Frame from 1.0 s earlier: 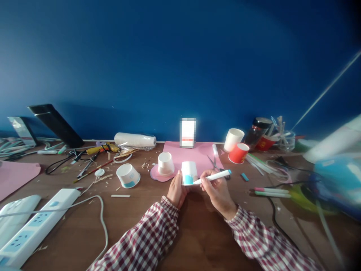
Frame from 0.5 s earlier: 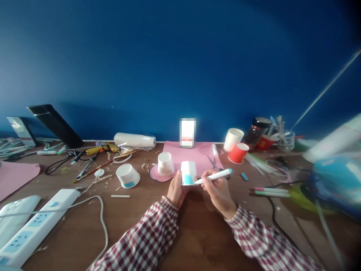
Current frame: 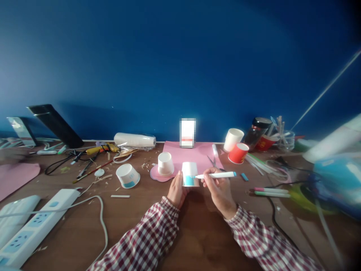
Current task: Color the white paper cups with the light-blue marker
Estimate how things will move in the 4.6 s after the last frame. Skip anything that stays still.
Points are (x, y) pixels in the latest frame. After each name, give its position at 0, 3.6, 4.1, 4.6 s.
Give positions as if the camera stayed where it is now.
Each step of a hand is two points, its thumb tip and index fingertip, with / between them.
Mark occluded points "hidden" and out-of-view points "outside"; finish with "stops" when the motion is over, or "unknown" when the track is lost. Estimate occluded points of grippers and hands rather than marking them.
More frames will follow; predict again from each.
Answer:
white marker with light-blue end: (216, 175) (214, 177) (215, 178) (219, 186)

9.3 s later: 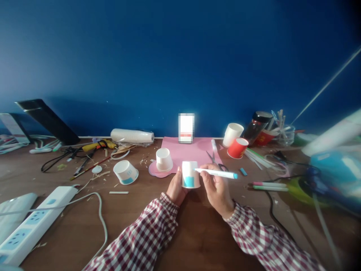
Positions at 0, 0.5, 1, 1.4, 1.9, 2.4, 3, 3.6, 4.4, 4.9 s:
white marker with light-blue end: (217, 173) (217, 173) (217, 173) (216, 173) (217, 173) (216, 173) (216, 172) (215, 173) (218, 171) (230, 163)
right hand: (204, 172)/(200, 170) (203, 171)/(200, 170) (204, 172)/(200, 170) (203, 172)/(200, 170) (203, 172)/(200, 170) (203, 172)/(200, 171) (203, 172)/(200, 170) (202, 172)/(199, 174) (206, 170)/(202, 170) (218, 160)/(214, 166)

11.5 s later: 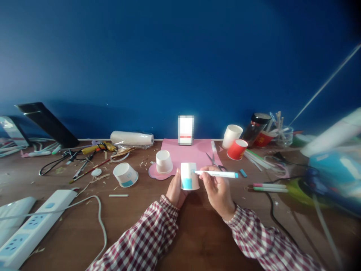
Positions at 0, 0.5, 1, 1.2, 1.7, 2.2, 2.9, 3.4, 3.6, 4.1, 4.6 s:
white marker with light-blue end: (217, 174) (216, 175) (216, 175) (215, 175) (217, 174) (221, 174) (220, 179) (225, 178) (224, 174) (218, 174) (217, 174)
left hand: (181, 165)/(194, 169) (181, 165)/(193, 170) (181, 164)/(193, 170) (181, 164)/(193, 170) (179, 165)/(193, 169) (178, 165)/(192, 167) (181, 165)/(193, 166) (188, 170)/(197, 167) (189, 170)/(195, 168) (189, 172)/(195, 167) (191, 173)/(195, 169)
right hand: (204, 173)/(201, 173) (204, 175)/(200, 174) (203, 175)/(200, 175) (202, 176)/(199, 175) (204, 174)/(201, 173) (207, 172)/(204, 172) (208, 174)/(204, 172) (214, 173)/(208, 170) (211, 171)/(206, 168) (206, 171)/(203, 168) (206, 171)/(202, 168)

